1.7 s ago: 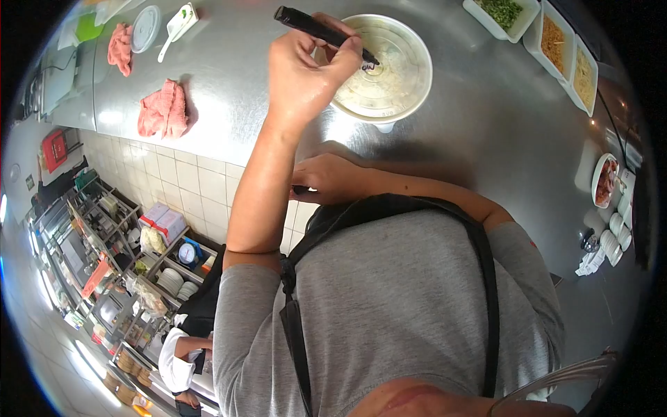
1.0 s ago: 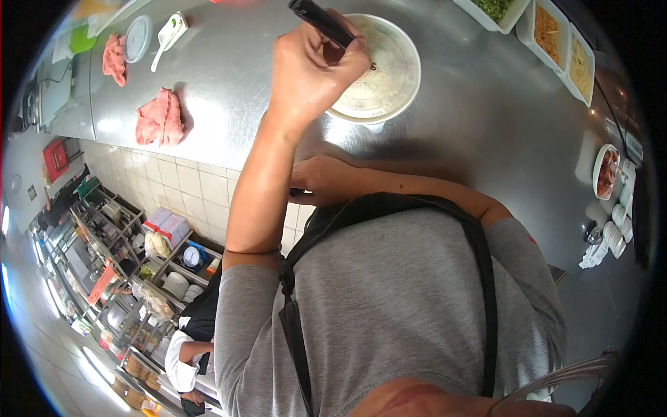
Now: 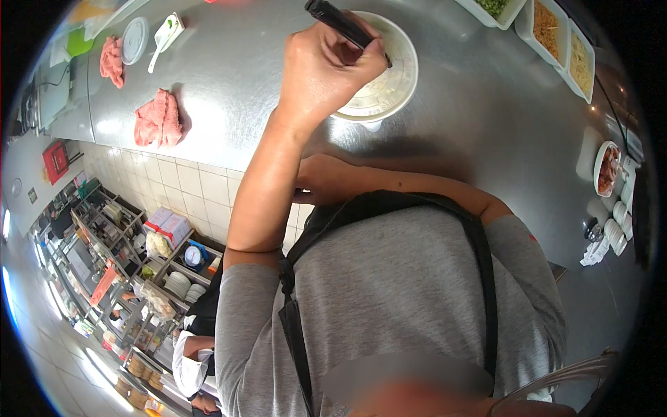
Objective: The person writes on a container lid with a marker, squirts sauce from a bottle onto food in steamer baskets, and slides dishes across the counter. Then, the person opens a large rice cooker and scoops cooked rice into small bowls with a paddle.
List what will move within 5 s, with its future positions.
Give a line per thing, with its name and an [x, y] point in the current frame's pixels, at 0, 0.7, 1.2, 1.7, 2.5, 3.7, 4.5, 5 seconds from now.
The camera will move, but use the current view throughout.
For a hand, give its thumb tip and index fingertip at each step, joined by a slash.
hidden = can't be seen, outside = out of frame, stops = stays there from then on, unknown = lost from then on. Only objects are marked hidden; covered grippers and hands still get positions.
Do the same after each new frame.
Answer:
black marker: [344, 27] [338, 23] [347, 26] [270, 67] [349, 163] hidden [289, 58] [289, 58]
black marker cap: [302, 192] [303, 191] [303, 190] [307, 154] [398, 160] hidden [267, 45] [267, 45]
left hand: [380, 48]/[372, 42] [381, 41]/[374, 39] [380, 47]/[375, 46] [305, 83]/[288, 60] [364, 292]/[371, 263] [378, 190]/[388, 182] [189, 155]/[183, 136] [157, 122]/[153, 117]
right hand: [290, 200]/[277, 190] [290, 199]/[281, 190] [291, 199]/[284, 189] [303, 184]/[294, 174] [391, 247]/[389, 213] [383, 185]/[383, 157] [398, 213]/[406, 210] [404, 218]/[423, 207]

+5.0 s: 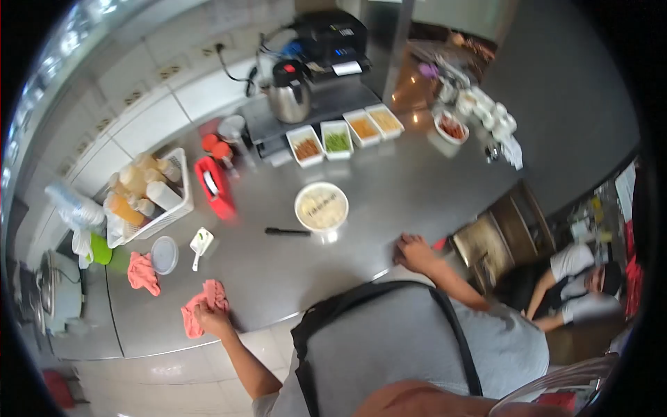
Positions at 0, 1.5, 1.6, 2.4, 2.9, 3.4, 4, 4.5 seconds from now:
pink cloth: [204, 306] [206, 311] [206, 311] [221, 305] [180, 319] [172, 323] [280, 353] [253, 307]
left hand: [210, 305]/[206, 302] [235, 314]/[214, 309] [234, 314]/[214, 309] [240, 299]/[230, 287] [184, 312]/[173, 307] [182, 289]/[183, 282] [262, 359]/[271, 352] [264, 329]/[270, 323]
right hand: [398, 261]/[399, 247] outside [291, 2]/outside outside outside outside stops

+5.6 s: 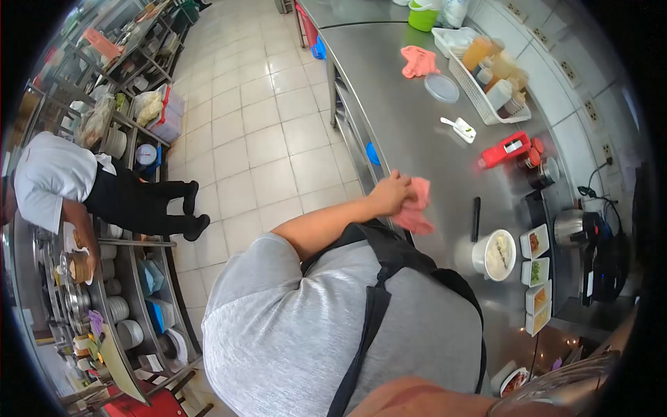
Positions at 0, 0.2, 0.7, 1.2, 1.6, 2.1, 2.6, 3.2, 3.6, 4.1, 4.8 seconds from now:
pink cloth: [414, 204] [421, 253] [446, 216] [437, 207] [436, 207] stops
left hand: [400, 203]/[413, 200] [416, 249]/[425, 254] [446, 238]/[462, 227] [439, 237]/[455, 225] [441, 236]/[455, 225] [441, 235]/[454, 224] [443, 235]/[456, 225] [443, 200]/[449, 192] [469, 80]/[474, 77] [509, 76]/[512, 73] [525, 104]/[531, 98]

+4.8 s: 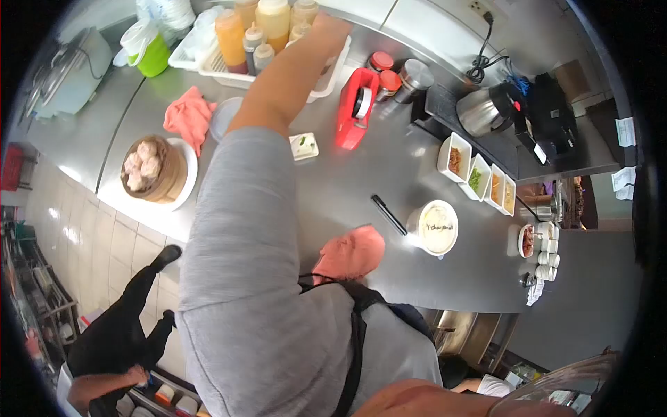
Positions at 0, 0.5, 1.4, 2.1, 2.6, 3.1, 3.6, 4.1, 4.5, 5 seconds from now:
squeeze bottle with yellowish cap: hidden hidden [243, 263] [475, 275] [499, 263] [509, 262] [511, 268] [495, 260] [495, 262] [471, 275]
bamboo steamer of dumplings with orange slice: [238, 212] [238, 212] [321, 225] [505, 283] [493, 269] [517, 281] [526, 278] [541, 281] [535, 277] [504, 276]
bamboo steamer of dumplings: [256, 238] [256, 238] [333, 252] [490, 302] [501, 299] [511, 295] [521, 291] [521, 291] [521, 291] [507, 287]
round white plate: [253, 226] [253, 226] [322, 243] [484, 292] [476, 275] [503, 287] stops
left hand: [336, 39]/[337, 24] [242, 84]/[219, 28] [270, 280]/[253, 237] [476, 292]/[497, 271] [506, 271]/[514, 265] [517, 268]/[523, 263] [512, 283]/[530, 269] [502, 268]/[511, 262] [499, 272]/[511, 265] [481, 296]/[482, 274]
right hand: [548, 407]/[556, 409] [381, 232]/[378, 219] [336, 234]/[343, 223] [491, 287]/[495, 281] [483, 275]/[483, 268] [495, 291]/[505, 280] [506, 287]/[516, 279] [524, 287]/[535, 283] [519, 286]/[530, 281] [492, 289]/[501, 281]

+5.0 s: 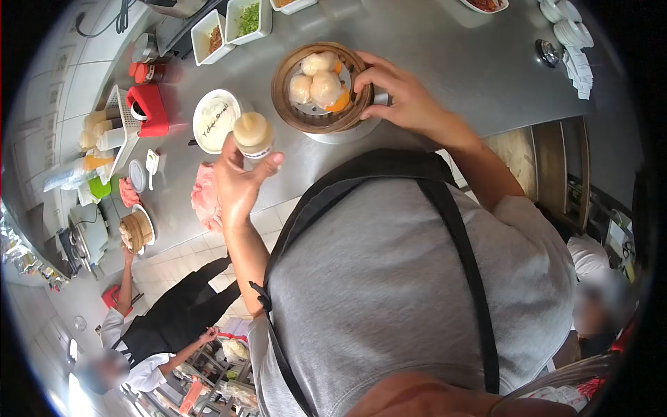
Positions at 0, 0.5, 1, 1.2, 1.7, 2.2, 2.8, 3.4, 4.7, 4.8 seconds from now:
pink cloth: [206, 195] [206, 195] [206, 195] [206, 195] [206, 195] [254, 188] [270, 179] [292, 150] [281, 150] [281, 149]
squeeze bottle with yellowish cap: [254, 141] [277, 136] [261, 128] [253, 127] [231, 92] stops
bamboo steamer of dumplings with orange slice: [321, 85] [319, 86] [312, 80] [311, 79] [311, 79] [311, 79] [315, 75] [360, 82] [397, 92] [397, 92]
bamboo steamer of dumplings: [326, 103] [322, 111] [319, 116] [320, 116] [320, 116] [320, 116] [323, 113] [336, 108] [364, 94] [364, 94]
round white plate: [339, 109] [339, 109] [329, 103] [327, 101] [325, 99] [322, 101] [324, 100] [350, 100] [386, 96] [386, 96]
white dish of red meat: [485, 4] [485, 4] [485, 4] [485, 4] [485, 4] [485, 4] [485, 4] [485, 4] [485, 4] outside
left hand: [285, 157]/[259, 128] [301, 146]/[279, 116] [286, 129]/[258, 112] [274, 127]/[244, 117] [242, 110]/[200, 103] [279, 165]/[278, 161] [251, 156]/[247, 142] [300, 141]/[297, 124] [289, 147]/[287, 140] [290, 147]/[288, 138]
right hand: [369, 110]/[363, 86] [364, 119]/[355, 60] [353, 111]/[358, 58] [362, 93]/[365, 60] [377, 87]/[373, 64] [358, 98]/[357, 62] [358, 84]/[354, 52] [391, 101]/[393, 78] [472, 13]/[465, 11] [479, 3]/[466, 1]

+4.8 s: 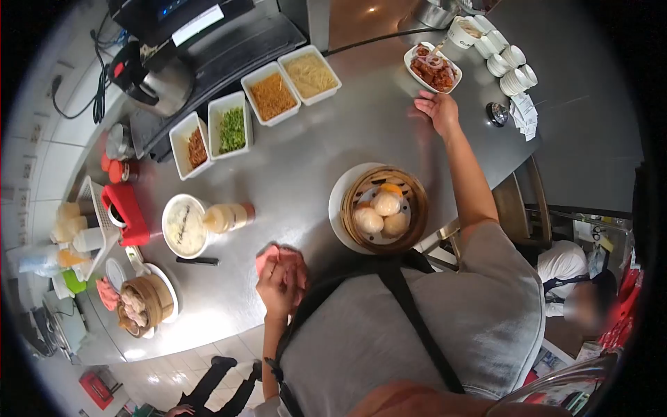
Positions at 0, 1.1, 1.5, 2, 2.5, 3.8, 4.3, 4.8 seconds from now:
pink cloth: [281, 269] [278, 265] [279, 272] [275, 274] [277, 271] [274, 284] [277, 290] [269, 309]
bamboo steamer of dumplings with orange slice: [385, 208] [385, 208] [381, 201] [411, 77] [408, 9] stops
bamboo steamer of dumplings: [351, 207] [349, 208] [349, 208] [400, 100] [401, 29] hidden [404, 31] [404, 31]
round white plate: [369, 206] [369, 206] [365, 201] [400, 99] [400, 29] hidden [405, 34] [405, 34]
white dish of red meat: [432, 69] outside stops
left hand: [291, 268]/[288, 260] [290, 264]/[285, 258] [291, 263]/[286, 259] [292, 265]/[286, 259] [291, 263]/[288, 259] [290, 269]/[285, 262] [284, 282]/[274, 274] [175, 320]/[171, 324]
right hand: [440, 90]/[427, 89] [378, 67]/[375, 63] [399, 182]/[395, 179] [433, 100]/[428, 97] [412, 41]/[412, 40] unknown

